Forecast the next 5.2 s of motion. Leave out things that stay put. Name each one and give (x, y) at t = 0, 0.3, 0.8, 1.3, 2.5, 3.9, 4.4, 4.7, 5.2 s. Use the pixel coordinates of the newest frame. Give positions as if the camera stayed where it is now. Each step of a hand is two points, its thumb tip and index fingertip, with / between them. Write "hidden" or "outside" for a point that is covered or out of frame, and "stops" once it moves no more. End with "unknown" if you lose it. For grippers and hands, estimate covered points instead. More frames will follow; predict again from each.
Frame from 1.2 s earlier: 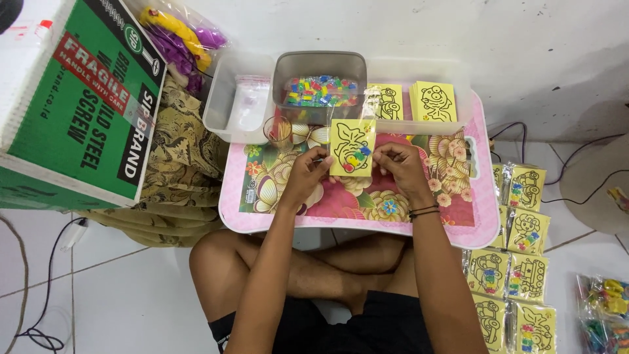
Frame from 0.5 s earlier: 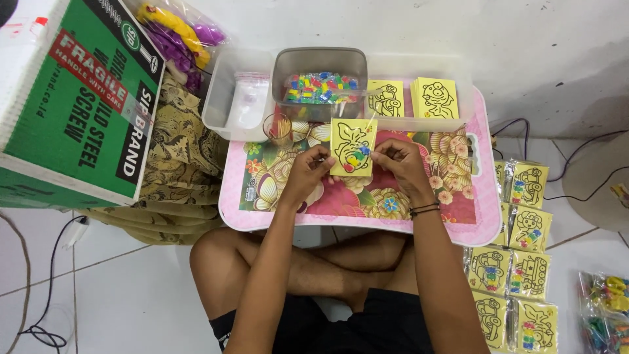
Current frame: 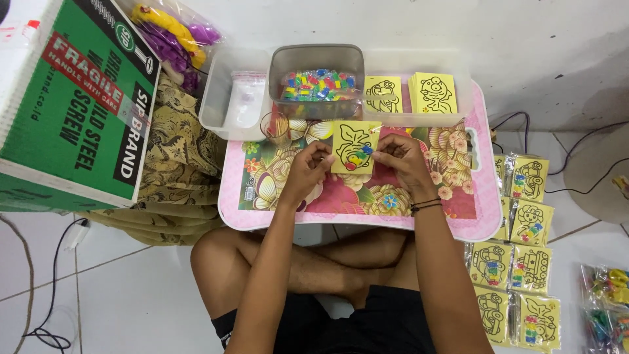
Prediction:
yellow fish picture card in clear plastic bag: (355, 148) (355, 146) (353, 161) (355, 172) (350, 177) (351, 171) (363, 166) (416, 184) (526, 211)
left hand: (333, 157)/(332, 154) (334, 155)/(333, 158) (331, 153)/(333, 150) (333, 152)/(328, 137) (333, 152)/(322, 130) (333, 153)/(332, 143) (332, 156)/(335, 148) (335, 160)/(340, 153) (340, 160)/(343, 158)
right hand: (372, 155)/(376, 149) (383, 143)/(377, 141) (381, 146)/(376, 149) (372, 154)/(370, 149) (364, 161)/(367, 135) (367, 156)/(372, 150) (375, 158)/(374, 150) (433, 181)/(431, 173) (548, 219)/(550, 205)

